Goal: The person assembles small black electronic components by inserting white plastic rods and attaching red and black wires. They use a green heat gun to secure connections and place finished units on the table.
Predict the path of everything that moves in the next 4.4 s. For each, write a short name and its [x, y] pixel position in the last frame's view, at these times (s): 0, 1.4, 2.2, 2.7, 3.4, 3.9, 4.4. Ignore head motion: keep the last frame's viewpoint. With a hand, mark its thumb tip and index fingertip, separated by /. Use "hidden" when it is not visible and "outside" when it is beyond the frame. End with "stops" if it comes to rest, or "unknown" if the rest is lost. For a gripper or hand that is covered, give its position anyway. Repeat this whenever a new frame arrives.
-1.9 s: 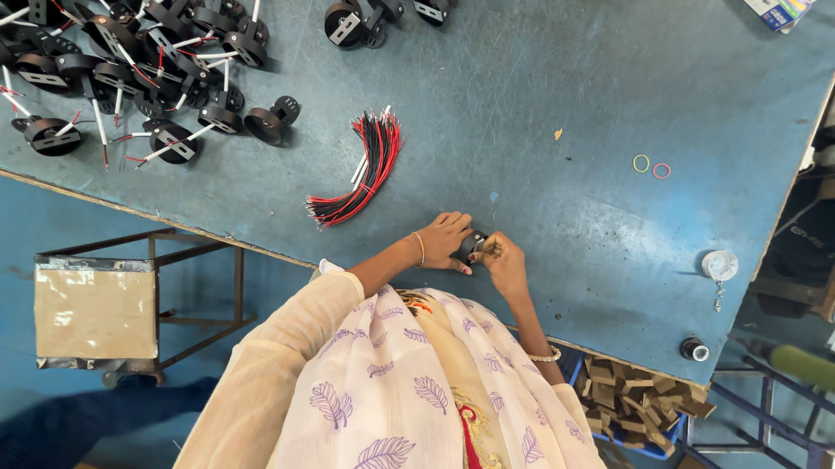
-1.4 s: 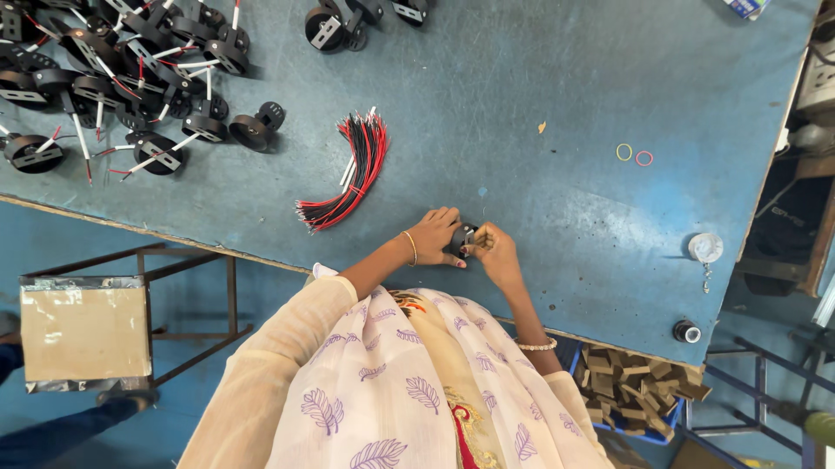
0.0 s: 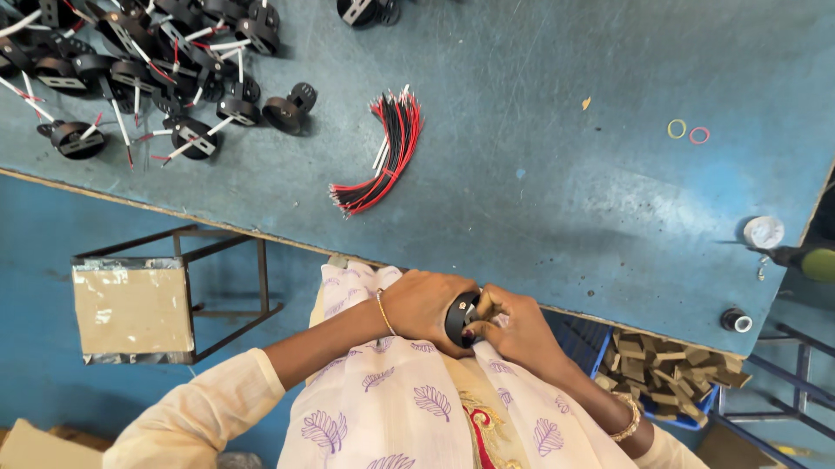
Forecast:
black round mount with metal bracket: [463, 318] [273, 242] [237, 230] [270, 244] [280, 246] [312, 244] [336, 244]
white plastic rod: hidden hidden outside outside outside [187, 211] [299, 218]
left hand: [467, 357]/[465, 311] [341, 269]/[313, 213] [323, 260]/[304, 207] [341, 270]/[333, 219] [350, 275]/[337, 218] [364, 271]/[355, 216] [380, 276]/[373, 217]
right hand: [470, 330]/[483, 323] [374, 170]/[370, 168] [444, 180]/[453, 166] [443, 238]/[456, 221] [430, 251]/[444, 234] [414, 255]/[413, 248] [385, 259]/[392, 252]

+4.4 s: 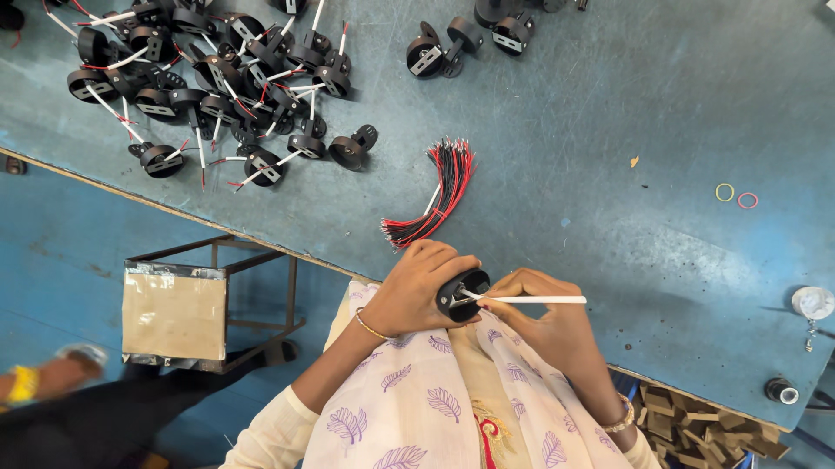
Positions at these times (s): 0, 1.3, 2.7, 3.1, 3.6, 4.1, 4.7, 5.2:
black round mount with metal bracket: [462, 294] [461, 258] [489, 222] [495, 237] stops
white plastic rod: [524, 300] [496, 222] [504, 209] [507, 222] stops
left hand: [475, 319]/[475, 263] [485, 295]/[476, 248] [452, 190]/[433, 192] [448, 187]/[440, 182] [441, 182]/[439, 177] [444, 187]/[441, 182] stops
right hand: [486, 305]/[492, 298] [483, 245]/[481, 241] [496, 233]/[500, 225] [492, 207]/[498, 192] [459, 180]/[463, 183] [459, 180]/[459, 180] [445, 175]/[446, 174] [448, 179]/[453, 183]

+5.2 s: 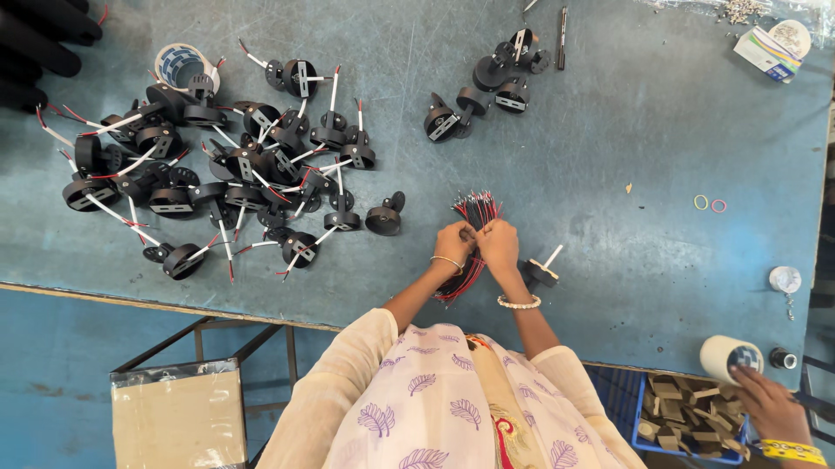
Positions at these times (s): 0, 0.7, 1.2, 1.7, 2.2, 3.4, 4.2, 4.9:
red and black wire pair: [480, 234] [498, 226] [539, 220] [563, 255] [559, 303] [614, 298] [614, 283] [617, 281]
left hand: [475, 241]/[473, 237] [478, 240]/[479, 234] [498, 212]/[524, 221] [501, 257]/[503, 275] [535, 283]/[537, 282] [584, 271]/[585, 265] [560, 259]/[560, 251] [564, 259]/[564, 252]
right hand: [480, 230]/[484, 233] [504, 217]/[502, 212] [560, 205]/[558, 198] [625, 265]/[647, 250] [563, 311]/[545, 305] [608, 282]/[602, 276] [579, 250]/[574, 250] [581, 248]/[578, 248]

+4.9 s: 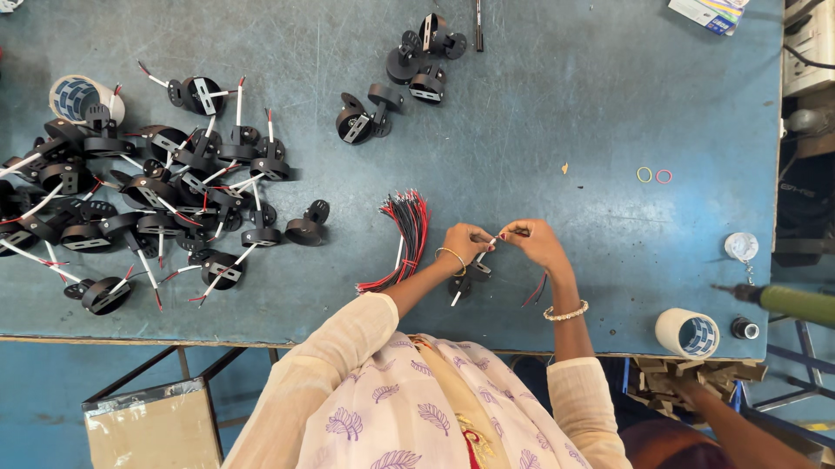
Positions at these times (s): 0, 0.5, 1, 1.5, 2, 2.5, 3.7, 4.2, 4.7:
black round mount with metal bracket: [470, 272] [470, 272] [470, 272] [470, 272] [470, 272] [470, 272] [470, 272] [470, 272] [485, 288]
white plastic rod: [480, 257] [475, 263] [472, 267] [471, 269] [469, 271] [473, 264] [472, 260] [479, 261] [504, 281]
red and black wire pair: [540, 268] [551, 233] [514, 232] [500, 242] [502, 242] [500, 242] [494, 236] [502, 242] [534, 282]
left hand: [491, 247]/[492, 240] [491, 249]/[492, 241] [488, 248]/[491, 243] [488, 249]/[490, 246] [486, 253]/[489, 248] [483, 252]/[486, 247] [486, 238]/[487, 237] [480, 237]/[453, 223] [482, 280]/[483, 269]
right hand: [504, 236]/[501, 236] [506, 237]/[501, 236] [499, 240]/[498, 236] [499, 245]/[499, 241] [502, 246]/[499, 244] [504, 241]/[503, 239] [501, 233]/[498, 229] [512, 245]/[509, 235] [493, 289]/[486, 282]

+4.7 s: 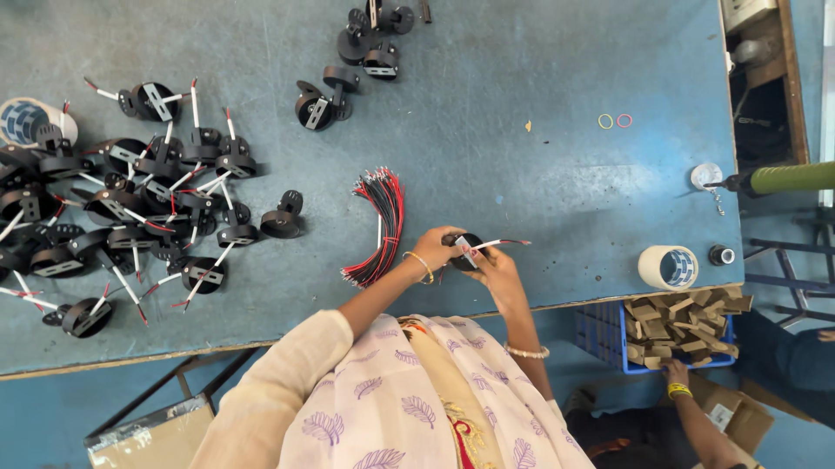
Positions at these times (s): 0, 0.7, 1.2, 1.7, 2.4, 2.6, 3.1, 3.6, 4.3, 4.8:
black round mount with metal bracket: [465, 251] [462, 240] [476, 234] [479, 234] [482, 235] [482, 235] [484, 234] [483, 236] [467, 231] [467, 232]
white plastic rod: [484, 245] [479, 232] [492, 251] [492, 255] [495, 254] [494, 254] [495, 254] [493, 257] [459, 205] [459, 205]
red and black wire pair: [513, 241] [513, 226] [515, 273] [512, 277] [509, 273] [510, 273] [510, 272] [505, 277] [467, 187] [467, 184]
green electric screwdriver: [793, 179] [793, 179] [803, 300] [732, 201] [596, 221] [593, 213] [590, 210] [599, 213] [650, 228] [580, 201]
left hand: [463, 247]/[463, 237] [459, 240]/[457, 225] [477, 241]/[482, 221] [483, 249]/[489, 230] [485, 251]/[495, 233] [485, 251]/[495, 234] [488, 250]/[496, 233] [486, 251]/[493, 232] [475, 244]/[477, 223] [475, 245]/[475, 228]
right hand: [473, 253]/[467, 248] [490, 236]/[494, 226] outside [762, 224]/[721, 179] [570, 207]/[577, 206] [566, 202]/[571, 202] [564, 195]/[573, 197] [576, 199]/[582, 201] [629, 210]/[630, 210] [555, 190]/[562, 190]

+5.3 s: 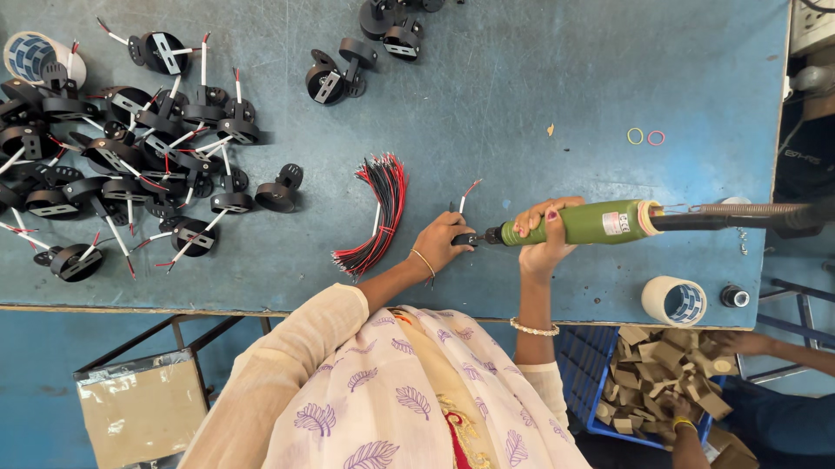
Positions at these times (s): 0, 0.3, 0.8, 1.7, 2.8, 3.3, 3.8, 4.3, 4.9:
black round mount with metal bracket: [463, 238] [463, 238] [462, 239] [437, 240] [242, 249] [282, 159] [269, 161] [258, 153] [258, 153]
white plastic rod: [462, 207] [462, 207] [468, 207] [424, 257] [239, 272] [260, 182] [244, 178] [235, 177] [235, 177]
red and black wire pair: [471, 188] [473, 188] [480, 192] [386, 300] [151, 339] [173, 222] hidden hidden hidden
green electric screwdriver: [575, 224] [569, 229] [562, 228] [723, 303] hidden hidden hidden outside outside
black round mount with white rod and wires: [76, 262] [76, 262] [76, 262] [76, 262] [76, 262] [100, 237] [128, 214] stops
black round mount with metal bracket: [327, 82] [327, 82] [327, 82] [327, 82] [327, 82] [327, 82] [327, 82] [327, 82] [310, 67]
left hand: [470, 251]/[473, 233] [471, 251]/[474, 233] [466, 255]/[471, 237] [432, 259]/[424, 239] [142, 286]/[151, 271] [109, 243]/[77, 232] [120, 229]/[94, 210] [97, 258]/[65, 245] [141, 302]/[127, 298]
right hand: [550, 212]/[555, 211] [538, 223]/[541, 217] [536, 226]/[537, 217] [748, 261]/[758, 256] [154, 304]/[158, 276] [200, 203]/[208, 180] [219, 192]/[214, 164] [303, 123]/[318, 86] [298, 56]/[307, 42]

